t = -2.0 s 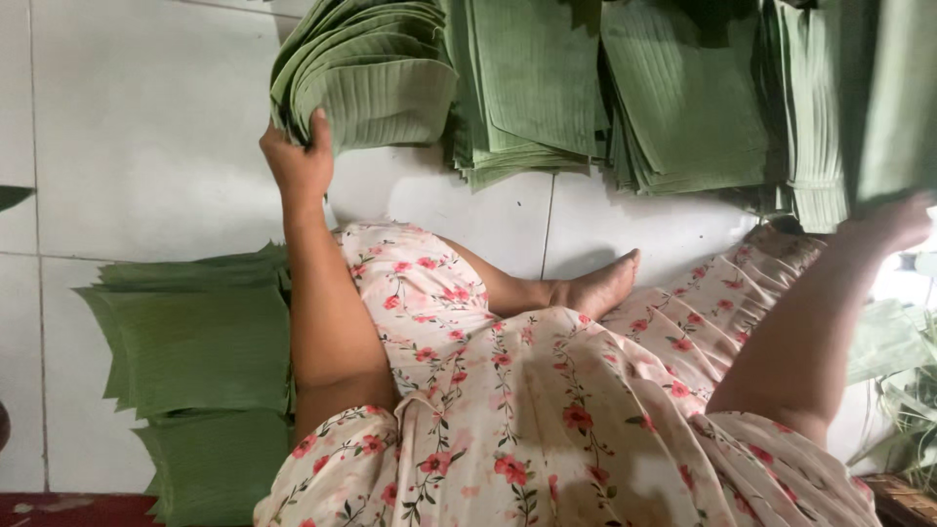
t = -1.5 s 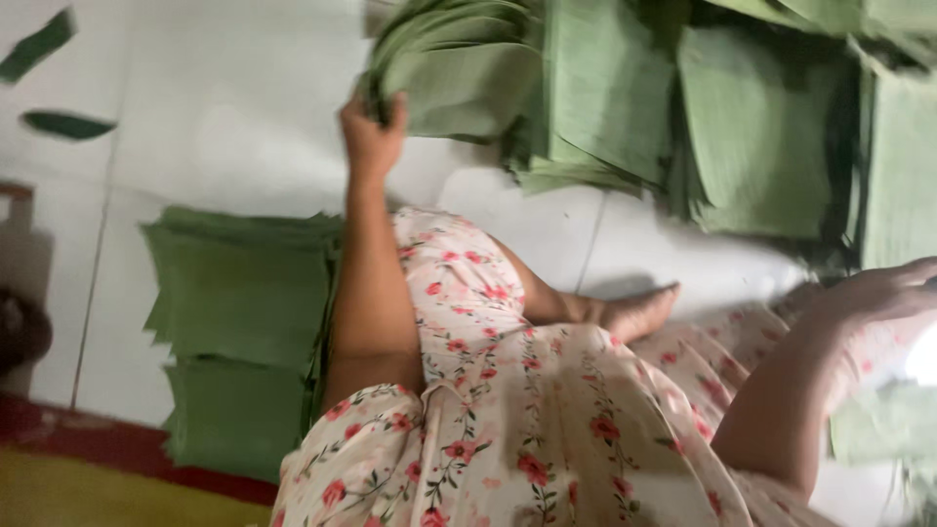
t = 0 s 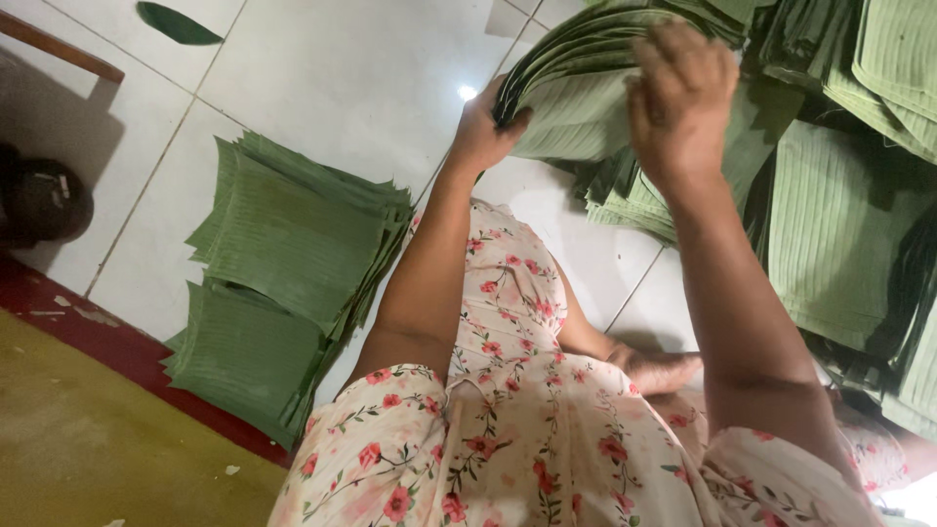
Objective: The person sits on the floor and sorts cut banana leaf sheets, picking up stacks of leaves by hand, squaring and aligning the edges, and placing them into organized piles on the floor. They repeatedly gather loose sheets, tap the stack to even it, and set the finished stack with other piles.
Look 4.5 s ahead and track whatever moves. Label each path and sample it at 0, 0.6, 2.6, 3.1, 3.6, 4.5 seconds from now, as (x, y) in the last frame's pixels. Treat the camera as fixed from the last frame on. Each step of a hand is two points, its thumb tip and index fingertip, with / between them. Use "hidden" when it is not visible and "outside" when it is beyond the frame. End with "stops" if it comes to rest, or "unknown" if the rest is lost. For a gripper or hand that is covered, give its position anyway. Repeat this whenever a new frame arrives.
stack of banana leaf sheets: (586, 81) (581, 92) (554, 101) (541, 99) (572, 100) (590, 93)
left hand: (527, 115)/(522, 84) (529, 120)/(526, 79) (502, 102)/(493, 102) (488, 101)/(489, 88) (507, 101)/(503, 94) (528, 110)/(519, 71)
right hand: (646, 81)/(648, 44) (610, 31)/(592, 5) unknown

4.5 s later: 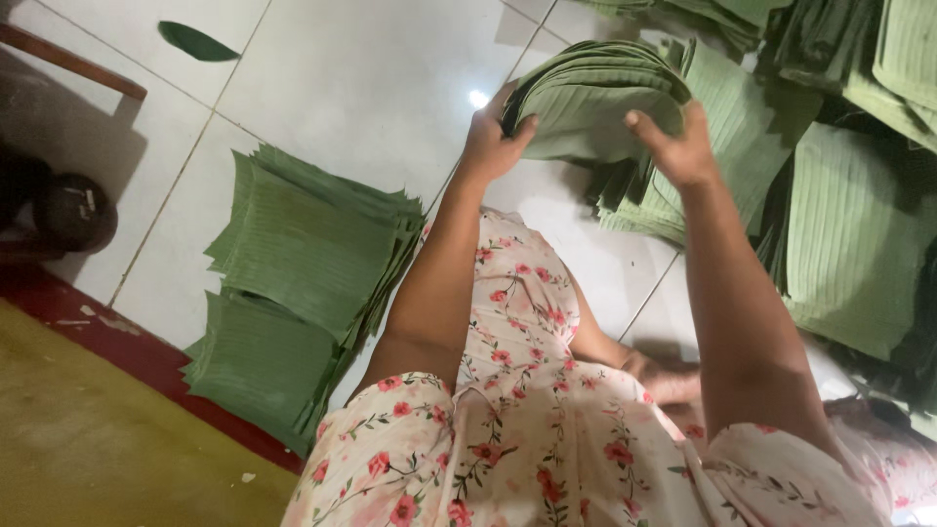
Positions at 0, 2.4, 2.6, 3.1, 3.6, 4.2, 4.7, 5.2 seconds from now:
stack of banana leaf sheets: (597, 102) (579, 111) (572, 109) (546, 108) (542, 106) stops
thin bunch of banana leaf sheets: hidden hidden (936, 164) (831, 275) outside outside outside (823, 303)
left hand: (535, 120)/(526, 82) (522, 96)/(517, 90) (515, 95)/(505, 101) (497, 99)/(494, 95) (493, 98)/(490, 101) stops

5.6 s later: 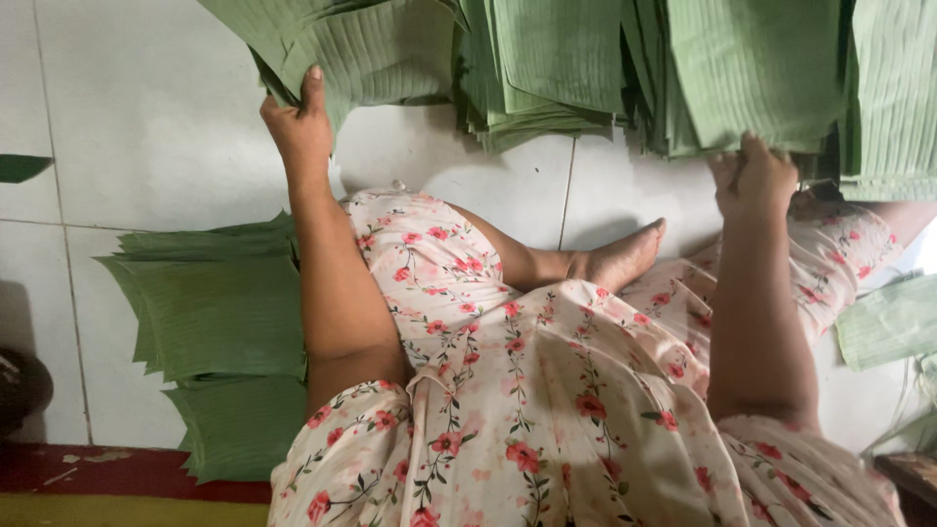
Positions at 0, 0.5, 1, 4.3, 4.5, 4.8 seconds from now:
stack of banana leaf sheets: (359, 51) (375, 50) (406, 38) (456, 58) (447, 69) (438, 59)
thin bunch of banana leaf sheets: (757, 70) (712, 34) stops
left hand: (313, 69)/(312, 66) (321, 76)/(314, 71) (342, 82)/(324, 49) (313, 31)/(289, 10) (209, 75)/(299, 12) (430, 130)/outside
right hand: (750, 146)/(765, 142) (509, 121)/(566, 49) (426, 57)/outside outside outside outside

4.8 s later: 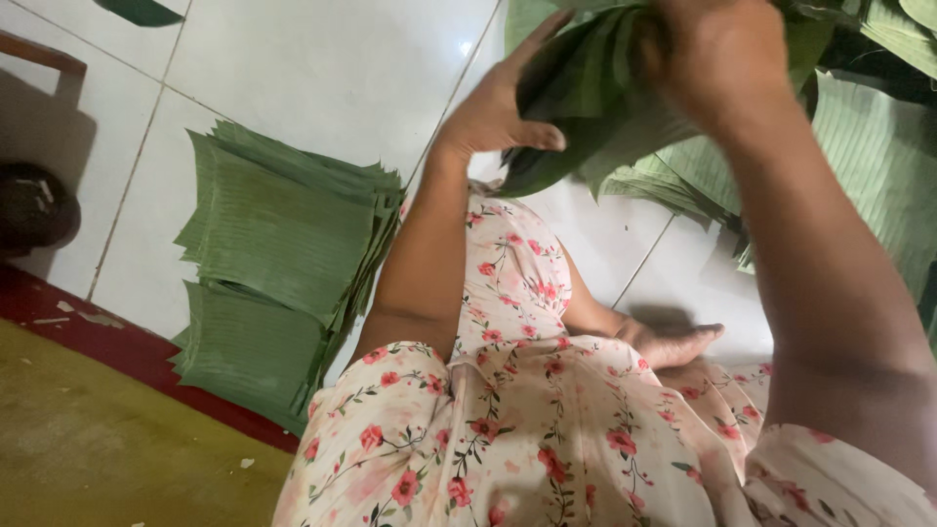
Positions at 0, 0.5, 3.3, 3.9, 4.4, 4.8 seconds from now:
stack of banana leaf sheets: (600, 95) (578, 74) (503, 70) (518, 64) stops
bunch of banana leaf sheets: hidden hidden hidden (639, 81) (651, 132) (715, 123)
left hand: (565, 155)/(562, 11) (519, 44)/(519, 22) (465, 20)/(467, 1) (569, 74)/(573, 65) (554, 112)/(559, 83) (608, 121)/(605, 88)
right hand: (660, 30)/(661, 13) (632, 33)/outside unknown

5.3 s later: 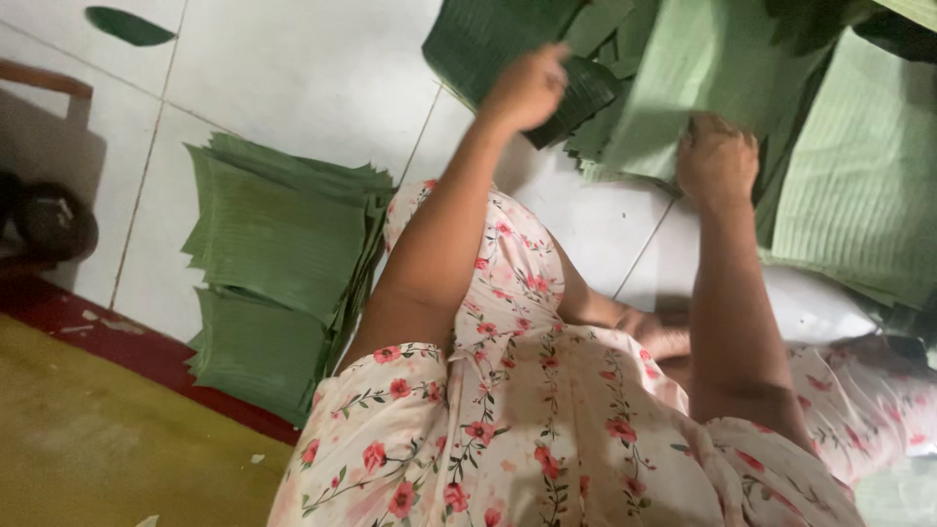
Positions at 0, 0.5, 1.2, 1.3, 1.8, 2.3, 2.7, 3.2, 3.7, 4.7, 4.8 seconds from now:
stack of banana leaf sheets: (505, 51) (527, 49) (600, 74) (604, 75) (520, 33) (520, 33) (520, 33) (536, 31) (543, 41) (513, 103) (521, 88)
bunch of banana leaf sheets: (710, 88) (732, 64) (732, 64) (732, 64) (732, 64) hidden hidden hidden hidden hidden hidden
few banana leaf sheets: hidden hidden hidden hidden (635, 115) (654, 113) (627, 117) (665, 100) (670, 112) (708, 96) (708, 96)
left hand: (557, 79)/(562, 50) (461, 47)/(435, 3) (505, 26)/(519, 19) (542, 58)/(547, 43) (591, 52)/(587, 52) (593, 55)/(610, 74) (596, 86)/(592, 64) (572, 18)/(563, 4) (518, 23)/outside (492, 87)/(485, 70) (487, 78)/(485, 61)
right hand: (689, 135)/(702, 115) (567, 127)/(542, 79) (669, 19)/outside (684, 15)/outside (729, 126)/(737, 118) (718, 90)/(755, 67) (678, 71)/(716, 41) (683, 130)/(693, 116) (675, 152)/(690, 135) (545, 98)/(567, 79) (544, 79)/(581, 58)

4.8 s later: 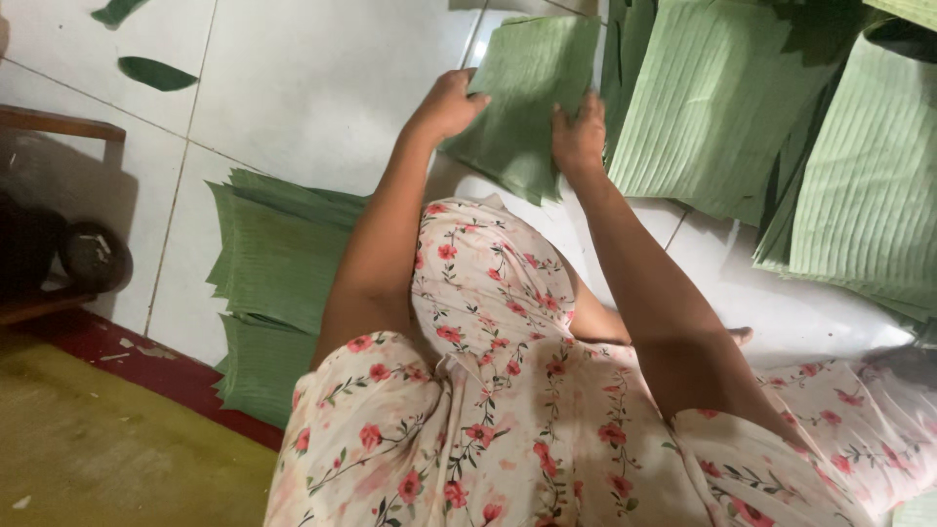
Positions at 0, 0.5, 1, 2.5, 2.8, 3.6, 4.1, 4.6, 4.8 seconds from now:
stack of banana leaf sheets: (527, 105) (511, 94) (387, 163) (308, 244) stops
thick stack of banana leaf sheets: hidden hidden hidden (675, 104) (675, 104) (668, 65) (644, 121) (686, 212) (713, 231)
left hand: (492, 98)/(489, 81) (464, 102)/(466, 74) (311, 162)/(286, 129) (639, 198)/(689, 123) (673, 140)/(703, 100) (670, 129)/(714, 70) (616, 152)/(628, 132) (629, 234)/(634, 192) (650, 243)/(658, 200)
right hand: (548, 95)/(586, 72) (552, 105)/(557, 93) (611, 137)/(601, 121) (634, 294)/(640, 295) (616, 332)/(622, 331) (689, 282)/(683, 273) (639, 186)/(678, 145) (750, 249)/(756, 235) (724, 275)/(746, 249)

